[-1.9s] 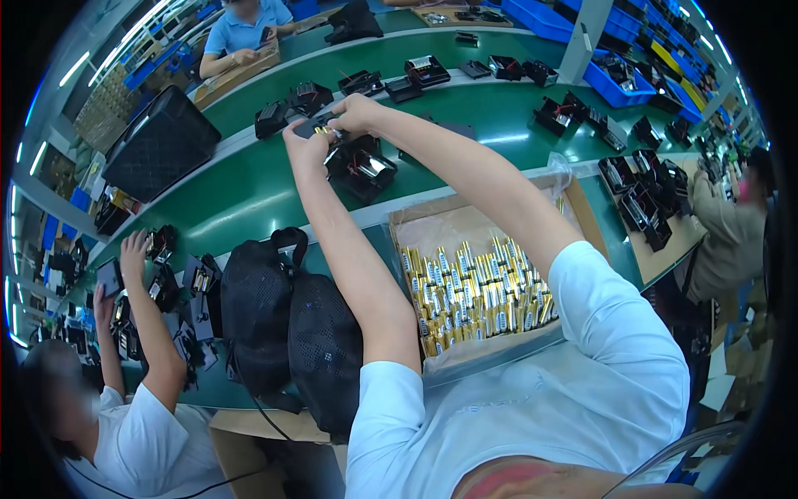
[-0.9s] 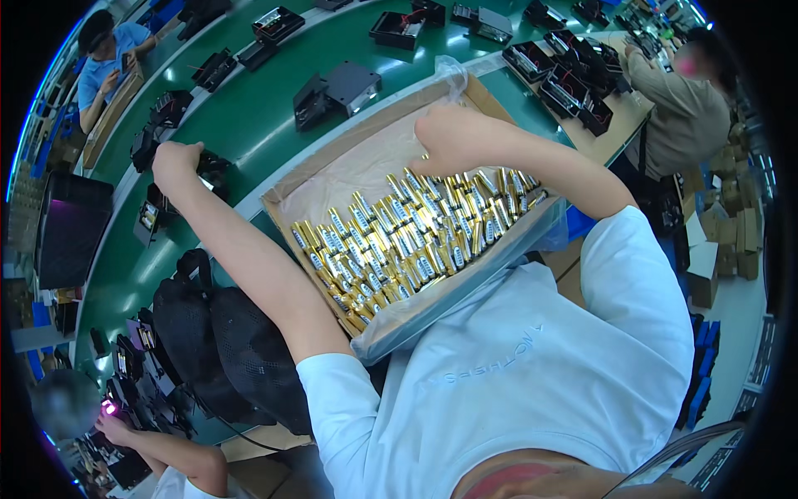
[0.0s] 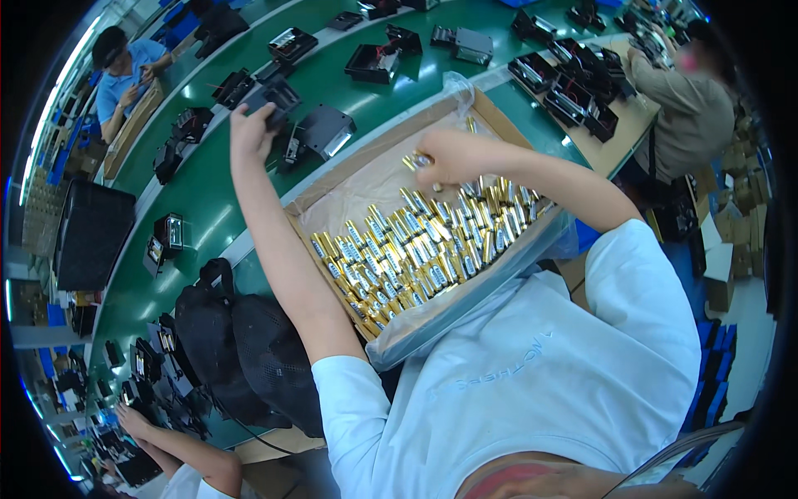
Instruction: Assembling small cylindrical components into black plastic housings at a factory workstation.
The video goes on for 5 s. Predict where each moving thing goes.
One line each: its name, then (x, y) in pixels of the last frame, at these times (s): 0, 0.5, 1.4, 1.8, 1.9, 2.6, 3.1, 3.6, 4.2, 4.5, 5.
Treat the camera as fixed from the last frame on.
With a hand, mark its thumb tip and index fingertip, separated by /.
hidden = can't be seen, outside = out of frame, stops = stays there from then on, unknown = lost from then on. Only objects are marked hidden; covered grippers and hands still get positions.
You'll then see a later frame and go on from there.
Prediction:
black plastic housing: (272, 105) (263, 118) (264, 129) (252, 129) (250, 131) (244, 123) (234, 127) (217, 164) (170, 230) stops
black plastic housing: (319, 133) (319, 133) (319, 133) (319, 133) (319, 133) (319, 133) (319, 133) (319, 133) (251, 197) (218, 220) (307, 291)
black plastic housing: (377, 60) (377, 60) (377, 60) (377, 60) hidden hidden hidden (264, 124) (228, 139) (206, 166) (265, 229)
black plastic housing: (464, 44) (464, 44) (464, 44) (464, 44) (464, 44) (464, 44) (464, 44) (464, 44) (464, 44) (464, 44) (324, 122)
handful of gold batteries: (416, 161) (271, 86) (277, 101) (272, 105) (269, 106) (262, 104) (250, 117) hidden hidden hidden hidden
left hand: (266, 107)/(247, 105) (261, 100)/(261, 91) (259, 106)/(262, 101) (256, 103)/(260, 96) (254, 105)/(259, 99) (269, 105)/(248, 107) (243, 120)/(220, 127) (247, 164)/(227, 166) (272, 200)/(239, 183) (237, 243)/(206, 213) (307, 317)/(270, 262)
right hand: (420, 177)/(435, 171) (266, 98)/(290, 89) (266, 117)/(273, 107) (264, 102)/(269, 98) (266, 106)/(268, 102) (253, 90)/(264, 90) (249, 102)/(253, 95) (286, 132)/(277, 120) (244, 135)/(237, 124) (222, 163)/(218, 155) (235, 183)/(226, 169)

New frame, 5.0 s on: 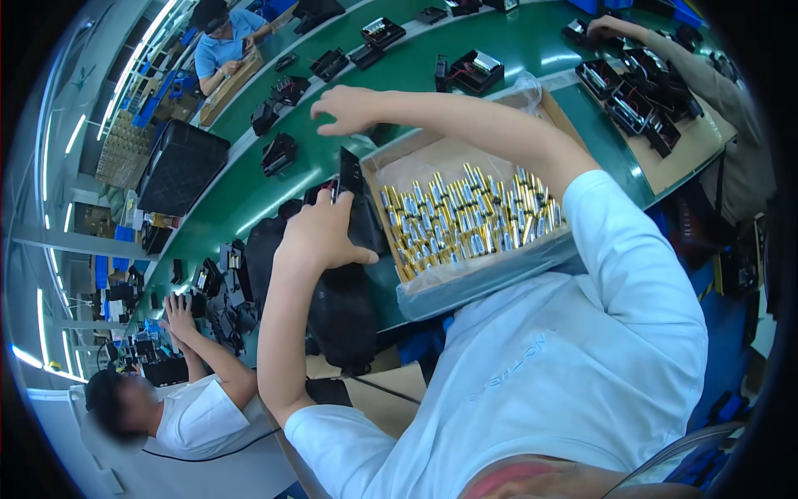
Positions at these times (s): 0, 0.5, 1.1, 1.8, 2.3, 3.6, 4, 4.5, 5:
black plastic housing: (362, 225) (361, 241) stops
black plastic housing: (387, 106) (357, 135) (300, 222) (292, 225) stops
black plastic housing: (470, 71) (470, 71) (470, 71) (440, 64) (444, 80) (471, 58) (427, 60) (413, 65) (392, 62)
handful of gold batteries: hidden hidden hidden (558, 188) (576, 186) (521, 89) (430, 64) (417, 73) (405, 76)
left hand: (359, 254)/(340, 205) (283, 210)/(281, 202) (303, 109)/(310, 82) (369, 105)/(366, 103) (394, 66)/(394, 70) (467, 66)/(461, 52) (422, 54)/(419, 55) (415, 65)/(402, 59) (401, 67)/(389, 64)
right hand: (323, 140)/(318, 129) (328, 145)/(325, 130) (294, 238)/(272, 236) (560, 203)/(572, 209) (581, 193)/(592, 193) (523, 90)/(538, 106) (435, 62)/(440, 65) (472, 93)/(464, 83) (448, 85)/(446, 83)

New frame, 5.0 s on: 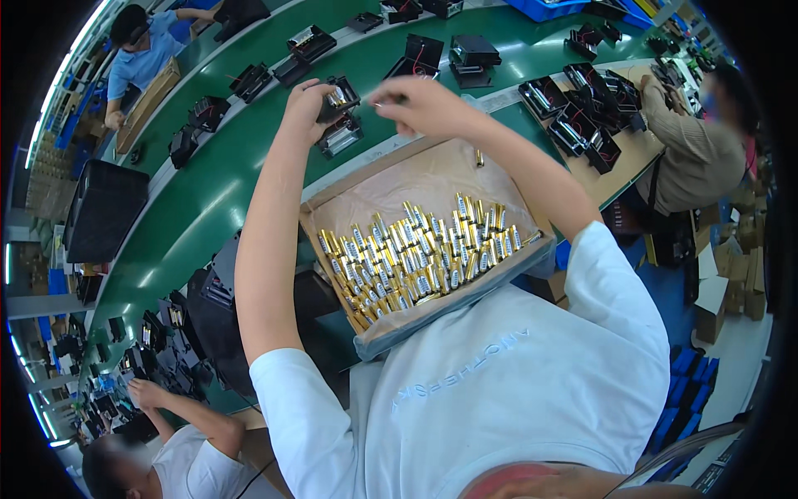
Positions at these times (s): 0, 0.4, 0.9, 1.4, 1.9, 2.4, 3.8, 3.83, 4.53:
black plastic housing: (338, 115) (320, 120) (300, 137) (181, 245) stops
black plastic housing: (418, 60) (418, 60) (418, 60) (385, 86) (346, 93) (333, 93) (265, 131) (265, 131) (229, 160)
black plastic housing: (474, 59) (474, 59) (474, 59) (474, 59) (474, 59) (474, 59) (474, 59) (474, 59) (287, 152)
handful of gold batteries: (335, 96) (321, 107) (289, 118) hidden hidden hidden hidden hidden hidden
handful of gold batteries: hidden hidden hidden (462, 202) (459, 189) (354, 63) (274, 112) (274, 114) (224, 170)
left hand: (332, 88)/(318, 82) (313, 96)/(302, 89) (282, 102)/(274, 97) (355, 62)/(335, 76) (369, 78)/(348, 76) (327, 79)/(311, 77) (275, 107)/(257, 101) (274, 108)/(256, 101) (228, 154)/(206, 145)
right hand: (386, 115)/(384, 111) (323, 89)/(325, 79) (383, 137)/(393, 130) (459, 209)/(480, 211) (455, 196)/(467, 194) (346, 63)/(362, 70) (261, 96)/(263, 85) (259, 98)/(262, 87) (276, 161)/(268, 141)

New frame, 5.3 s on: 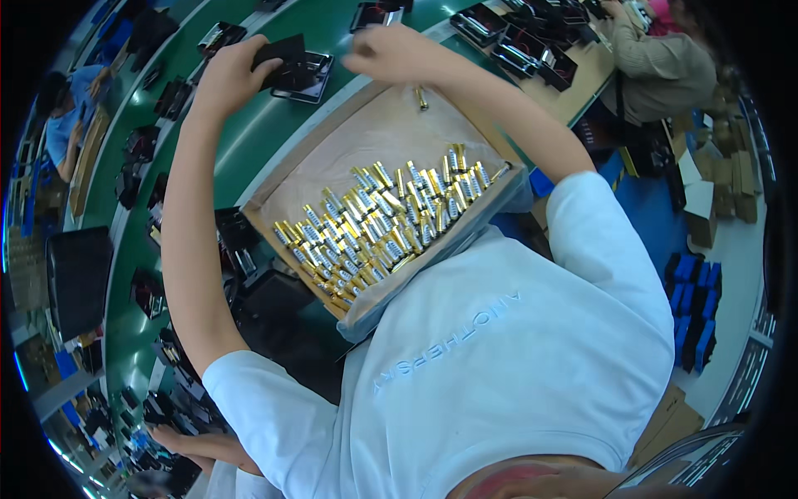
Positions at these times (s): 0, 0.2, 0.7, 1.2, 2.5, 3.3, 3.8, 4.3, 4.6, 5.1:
black plastic housing: (293, 69) (299, 63) (285, 73) (260, 90) (200, 139) (193, 157) (185, 178) stops
black plastic housing: (377, 15) (377, 15) (377, 15) (377, 15) (377, 15) (377, 15) (252, 122) (274, 91) (290, 67) (280, 58)
handful of gold batteries: hidden (455, 152) (444, 149) (262, 64) (223, 98) (201, 141) hidden hidden hidden hidden
handful of gold batteries: hidden hidden hidden hidden hidden hidden (435, 183) (435, 174) (426, 161) (417, 156)
left hand: (270, 71)/(266, 45) (274, 45)/(260, 36) (263, 65)/(255, 57) (242, 64)/(251, 65) (216, 105)/(199, 103) (203, 138)/(184, 119) (257, 89)/(246, 101) (244, 79)/(243, 80) (254, 61)/(252, 63) (268, 54)/(254, 58)
right hand: (354, 64)/(369, 59) (449, 158)/(472, 148) (442, 159)/(451, 149) (256, 65)/(266, 67) (210, 93)/(215, 85) (210, 116)/(209, 111) (440, 173)/(463, 163) (438, 185)/(452, 174) (430, 178)/(446, 173) (418, 174)/(435, 162)

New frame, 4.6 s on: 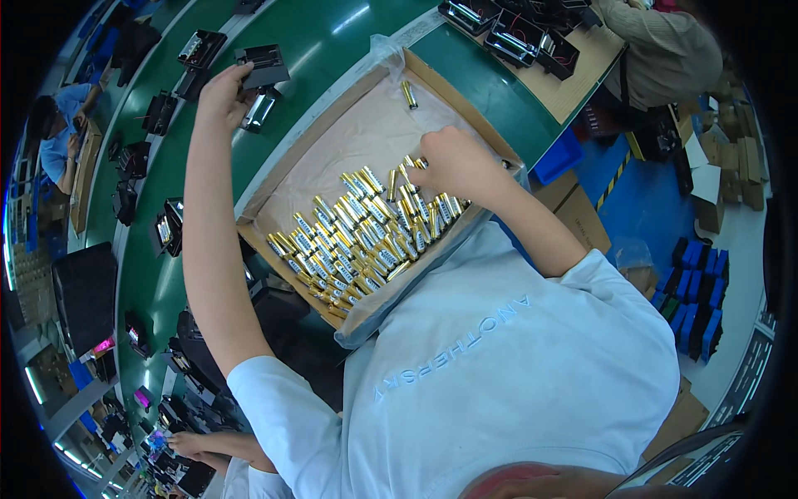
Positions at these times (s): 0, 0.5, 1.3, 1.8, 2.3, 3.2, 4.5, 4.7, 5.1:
black plastic housing: (261, 82) (252, 73) (278, 65) (262, 71) (241, 81) (205, 107) (174, 204) stops
black plastic housing: hidden outside outside outside outside outside (257, 97) (251, 88) (296, 71)
handful of gold batteries: (415, 163) (406, 158) (272, 31) (258, 59) (244, 72) (206, 96) (159, 212) stops
left hand: (233, 71)/(231, 72) (246, 62)/(233, 67) (264, 46)/(258, 50) (264, 55)/(249, 60) (255, 64)/(238, 65) (257, 74)/(224, 70) (189, 131)/(161, 124) (242, 89)/(225, 63) (275, 53)/(266, 46)
right hand: (421, 180)/(438, 173) (408, 176)/(426, 161) (275, 50)/(292, 45) (283, 59)/(293, 45) (271, 62)/(296, 51) (244, 75)/(267, 61) (237, 105)/(223, 99) (233, 69)/(217, 66) (403, 121)/(417, 114)

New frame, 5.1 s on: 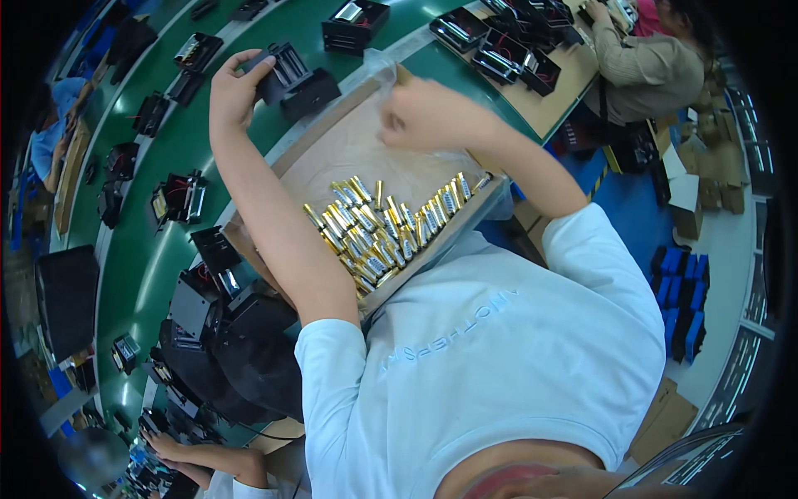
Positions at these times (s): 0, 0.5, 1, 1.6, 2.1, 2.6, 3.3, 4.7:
black plastic housing: (293, 81) (287, 86) (253, 100) (204, 137) (167, 168) (151, 178) (150, 189) (130, 269)
black plastic housing: (354, 25) (354, 25) (354, 25) (354, 25) (354, 25) (354, 25) (354, 25) (242, 99)
handful of gold batteries: (459, 190) (453, 188) (446, 185) (209, 106) (192, 128) (172, 147) (166, 159) (124, 258)
left hand: (271, 63)/(263, 55) (254, 70)/(254, 69) (235, 79)/(229, 78) (208, 98)/(204, 95) (198, 117)/(186, 126) (191, 124)/(179, 137) (190, 137)/(165, 151) (236, 87)/(225, 89)
right hand: (393, 135)/(405, 129) (457, 197)/(476, 182) (452, 188)/(463, 177) (215, 95)/(231, 97) (213, 108)/(214, 102) (200, 126)/(199, 118) (182, 133)/(207, 125) (401, 116)/(409, 105)

